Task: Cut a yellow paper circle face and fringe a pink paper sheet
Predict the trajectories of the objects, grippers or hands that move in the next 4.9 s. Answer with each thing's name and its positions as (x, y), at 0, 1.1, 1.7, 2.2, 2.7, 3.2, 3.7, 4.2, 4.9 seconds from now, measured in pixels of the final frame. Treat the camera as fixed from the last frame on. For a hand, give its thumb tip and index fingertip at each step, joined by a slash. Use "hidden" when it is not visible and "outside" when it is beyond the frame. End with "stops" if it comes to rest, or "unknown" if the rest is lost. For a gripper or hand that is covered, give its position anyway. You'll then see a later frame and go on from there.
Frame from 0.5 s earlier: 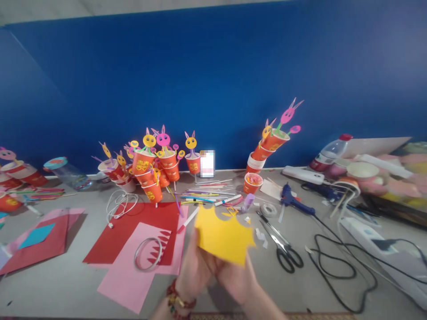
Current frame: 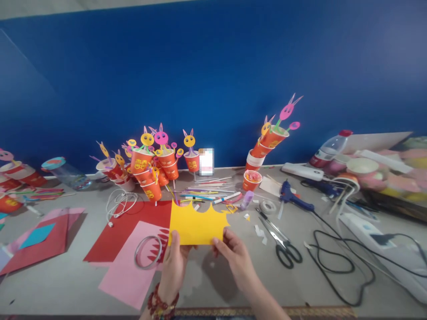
yellow paper sheet with scalloped edge: (198, 225) (215, 222) (219, 222) (219, 225) (231, 228) (217, 249) (216, 241) stops
left hand: (179, 230)/(192, 228) (184, 255)/(182, 250) unknown
right hand: (214, 238)/(213, 238) (230, 237)/(232, 244) (234, 236)/(235, 243) (234, 239)/(236, 246) (244, 244)/(245, 250) (230, 251)/(232, 252) (213, 253)/(217, 267) stops

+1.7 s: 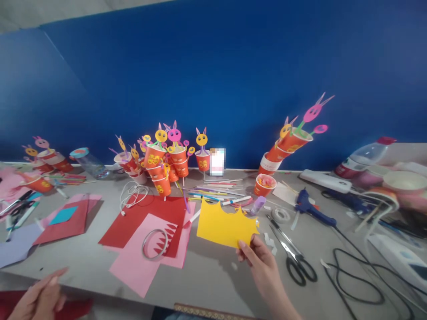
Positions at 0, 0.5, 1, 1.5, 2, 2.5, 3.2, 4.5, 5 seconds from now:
yellow paper sheet with scalloped edge: (225, 225) (225, 228) (237, 233) (221, 251) (221, 244) (219, 243) (219, 243) (217, 247) (216, 246)
right hand: (240, 242)/(241, 249) (240, 244)/(241, 252) (250, 251)/(251, 258) (234, 256)/(236, 257) (217, 255)/(219, 270) (218, 255)/(220, 270) (219, 254)/(218, 269) (232, 244)/(229, 235) (231, 252)/(228, 229)

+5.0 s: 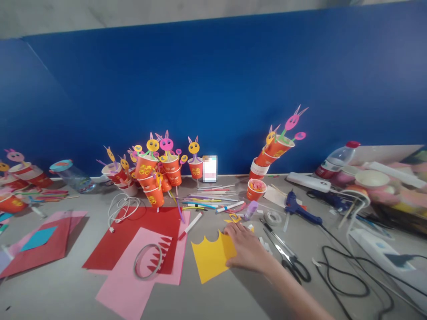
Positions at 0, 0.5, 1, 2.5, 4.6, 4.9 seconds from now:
yellow paper sheet with scalloped edge: (213, 256) (213, 256) (215, 263) (222, 250) (218, 258) (218, 256)
right hand: (229, 261)/(225, 237) (235, 251)/(225, 235) (238, 251)/(238, 245) (248, 243)/(247, 240) (241, 245)/(237, 243) (245, 248)/(240, 240)

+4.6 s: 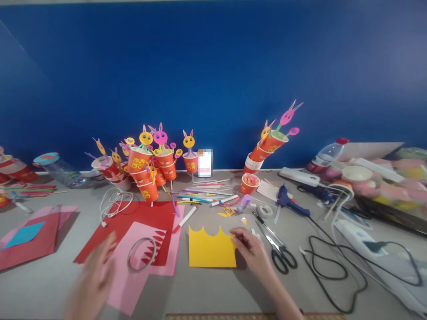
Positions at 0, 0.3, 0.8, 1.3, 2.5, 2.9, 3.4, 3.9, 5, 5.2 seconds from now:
yellow paper sheet with scalloped edge: (211, 248) (211, 247) (207, 246) (208, 249) (209, 246) (207, 239) stops
small tape roll: (265, 210) (265, 210) (265, 210) (265, 210) (265, 210) (265, 210) (265, 210) (265, 210) (271, 220) (223, 249)
left hand: (133, 256)/(126, 234) (196, 246)/(196, 232) (195, 244)/(187, 251) (192, 242)/(190, 238) (208, 263)/(213, 244) (200, 260)/(213, 247) (196, 259)/(206, 252) (166, 237)/(167, 240) (200, 260)/(206, 246) (204, 260)/(206, 241)
right hand: (234, 236)/(230, 234) (237, 238)/(233, 231) (232, 236)/(230, 229) (232, 241)/(231, 243) (236, 258)/(230, 258) (232, 260)/(225, 261) (260, 217)/(257, 214) (259, 234)/(256, 236) (276, 220)/(261, 217) (230, 260)/(223, 239)

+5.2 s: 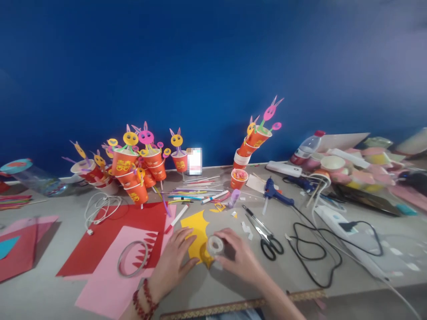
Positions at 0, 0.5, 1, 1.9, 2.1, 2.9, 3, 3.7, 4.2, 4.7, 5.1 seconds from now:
small tape roll: (215, 245) (204, 248) stops
black and clear pen: (255, 219) (255, 219) (255, 219) (255, 219) (255, 219) (255, 219) (255, 219) (255, 219) (256, 218) (244, 228) (232, 233)
left hand: (197, 258)/(198, 239) (207, 258)/(206, 240) (206, 260)/(205, 240) (202, 257)/(204, 237) (204, 258)/(205, 238) (199, 267)/(209, 256) (199, 269)/(209, 257) (201, 275)/(212, 255) stops
right hand: (221, 255)/(215, 235) (214, 262)/(208, 237) (216, 261)/(209, 236) (215, 261)/(209, 237) (215, 261)/(209, 238) (218, 263)/(209, 237) (218, 263)/(209, 237) (216, 263)/(208, 238) (255, 218)/(255, 218) (246, 230)/(243, 225) (224, 230)/(224, 233)

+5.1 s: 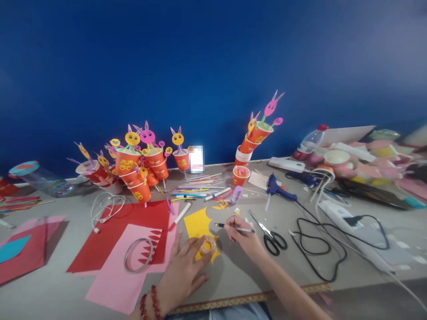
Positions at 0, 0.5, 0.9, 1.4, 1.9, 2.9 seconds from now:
black and clear pen: (234, 228) (220, 219) (219, 220) (225, 226) (234, 244) (232, 262)
left hand: (204, 272)/(215, 251) (204, 272)/(214, 253) (205, 272)/(213, 253) (205, 272)/(214, 251) (204, 271)/(215, 252) (190, 263)/(214, 252)
right hand: (227, 225)/(227, 228) (214, 219)/(217, 227) (212, 222)/(214, 229) (218, 225)/(221, 235) (226, 240)/(226, 250) (221, 258)/(219, 265)

